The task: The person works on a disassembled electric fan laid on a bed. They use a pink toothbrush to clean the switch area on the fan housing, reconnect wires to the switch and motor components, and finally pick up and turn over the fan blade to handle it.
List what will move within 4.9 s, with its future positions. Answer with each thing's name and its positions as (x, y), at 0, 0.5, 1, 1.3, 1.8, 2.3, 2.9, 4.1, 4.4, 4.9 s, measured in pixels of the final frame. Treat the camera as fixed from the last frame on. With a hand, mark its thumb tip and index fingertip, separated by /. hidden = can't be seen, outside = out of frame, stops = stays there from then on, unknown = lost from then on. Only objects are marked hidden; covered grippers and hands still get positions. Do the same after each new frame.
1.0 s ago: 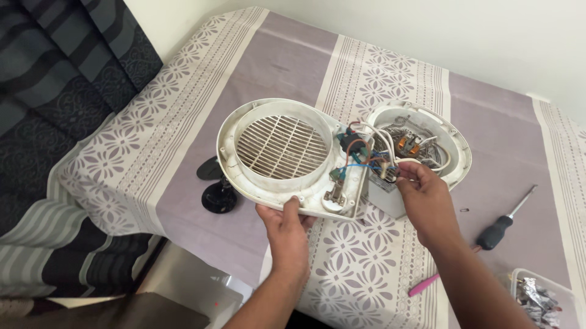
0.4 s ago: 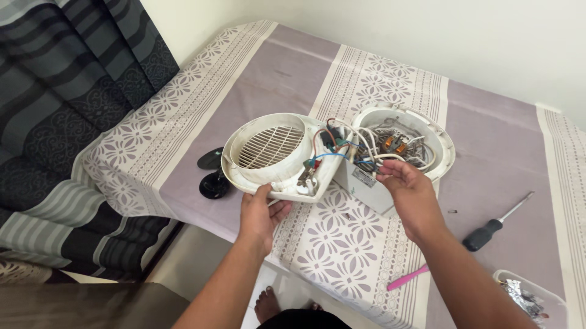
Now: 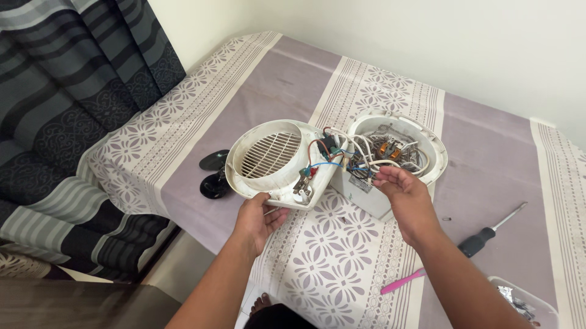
left hand: (266, 195)/(271, 195) (264, 193)/(267, 198) (262, 184)/(245, 183) (359, 163)/(316, 126) (412, 262)/(377, 182) (388, 273)/(383, 176) (382, 249)/(393, 189) (330, 202)/(332, 179) (282, 167)/(251, 130) (175, 134)/(191, 129)
right hand: (382, 182)/(378, 171) (381, 182)/(377, 171) (381, 176)/(377, 166) (379, 173)/(357, 159) (339, 206)/(318, 200) (364, 173)/(361, 146) (357, 197)/(327, 207) (304, 169)/(283, 159) (343, 110)/(327, 100) (355, 99)/(347, 81)

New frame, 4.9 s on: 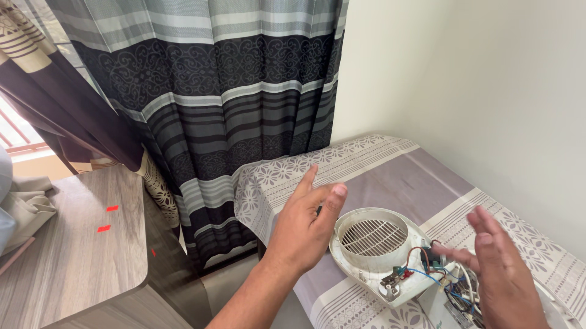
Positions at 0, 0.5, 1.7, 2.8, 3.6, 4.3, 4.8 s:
black three-blade fan propeller: (325, 226) (325, 226) (325, 226) (325, 226) (329, 236) (318, 208) (335, 184)
left hand: (341, 189)/(341, 189) (352, 198)/(340, 177) (362, 189)/(357, 186) (323, 224)/(321, 224) (320, 240)/(327, 235) (303, 213)/(309, 209) (320, 193)/(325, 189)
right hand: (486, 230)/(481, 212) (494, 242)/(493, 222) (423, 230)/(414, 223) (356, 256)/(348, 252) unknown

